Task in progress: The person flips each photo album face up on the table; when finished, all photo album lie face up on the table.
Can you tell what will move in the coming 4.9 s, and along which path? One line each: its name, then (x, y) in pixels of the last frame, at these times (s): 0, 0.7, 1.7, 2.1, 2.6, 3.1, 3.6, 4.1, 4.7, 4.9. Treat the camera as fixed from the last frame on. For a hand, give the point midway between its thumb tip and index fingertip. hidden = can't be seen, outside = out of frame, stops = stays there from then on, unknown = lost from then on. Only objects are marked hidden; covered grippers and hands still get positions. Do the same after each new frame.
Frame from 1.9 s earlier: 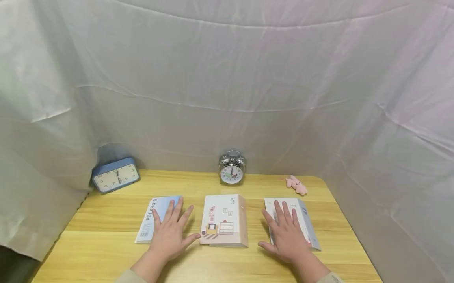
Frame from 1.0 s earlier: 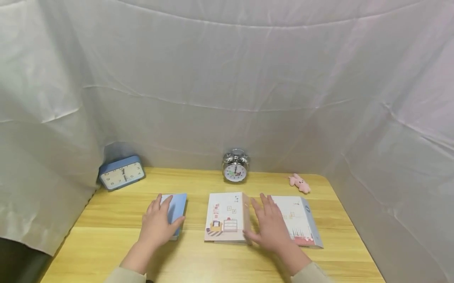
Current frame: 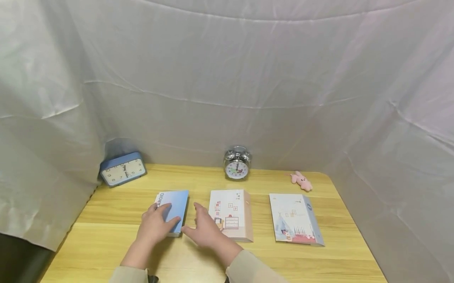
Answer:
blue Polaroid photo album: (168, 212) (170, 211) (177, 209) (179, 208) (179, 208) (175, 207) (173, 207) (171, 205) stops
left hand: (176, 211) (176, 211) (179, 206) (181, 205) (178, 202) (171, 202) (175, 201) (168, 202) (164, 200) (162, 200)
right hand: (190, 215) (180, 224) (185, 216) (186, 214) (187, 211) (181, 215) (178, 221) stops

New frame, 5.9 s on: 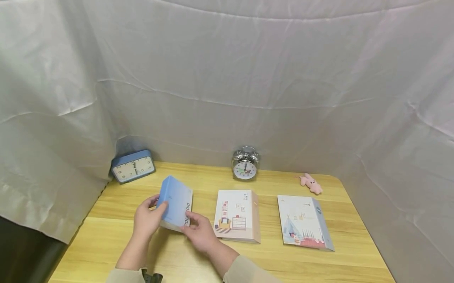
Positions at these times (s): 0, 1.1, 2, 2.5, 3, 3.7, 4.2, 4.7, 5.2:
left hand: (164, 199) (153, 208) (169, 204) (214, 214) (229, 220) (234, 227) (236, 224) (240, 220) (246, 215)
right hand: (184, 220) (178, 225) (201, 219) (252, 210) (260, 219) (254, 222) (256, 218) (260, 215) (262, 211)

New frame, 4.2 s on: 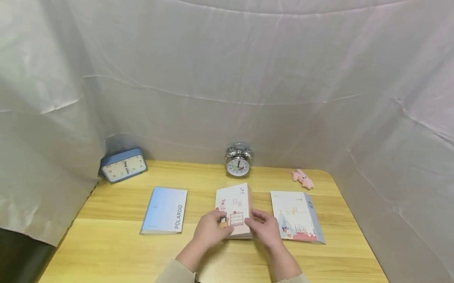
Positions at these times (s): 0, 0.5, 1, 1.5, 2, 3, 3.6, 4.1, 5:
left hand: (230, 221) (234, 217) (239, 212) (237, 207) (230, 201) (230, 204) (224, 205) (223, 209) (215, 213)
right hand: (250, 215) (253, 211) (255, 208) (249, 208) (241, 215) (237, 216) (238, 217) (239, 219) (241, 222)

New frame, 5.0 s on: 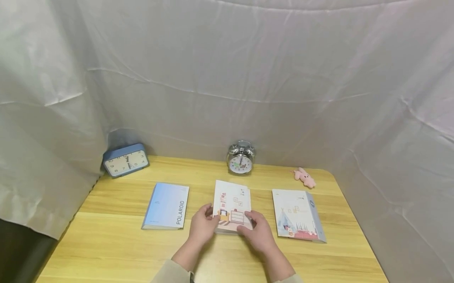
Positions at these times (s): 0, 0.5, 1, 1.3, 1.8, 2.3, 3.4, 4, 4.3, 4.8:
left hand: (217, 210) (225, 203) (284, 231) (292, 234) (296, 237) (299, 236) (300, 215) (294, 213) (293, 212) (298, 214)
right hand: (243, 220) (261, 217) (306, 216) (319, 224) (321, 224) (323, 220) (317, 216) (305, 226) (306, 223) (305, 221)

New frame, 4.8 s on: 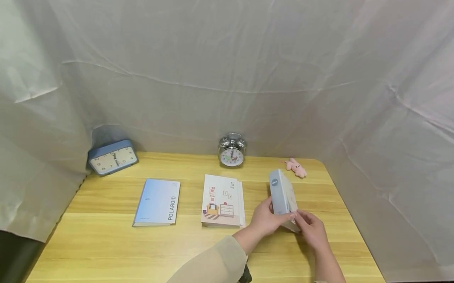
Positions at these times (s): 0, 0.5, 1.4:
left hand: (289, 205) (282, 208) (276, 213)

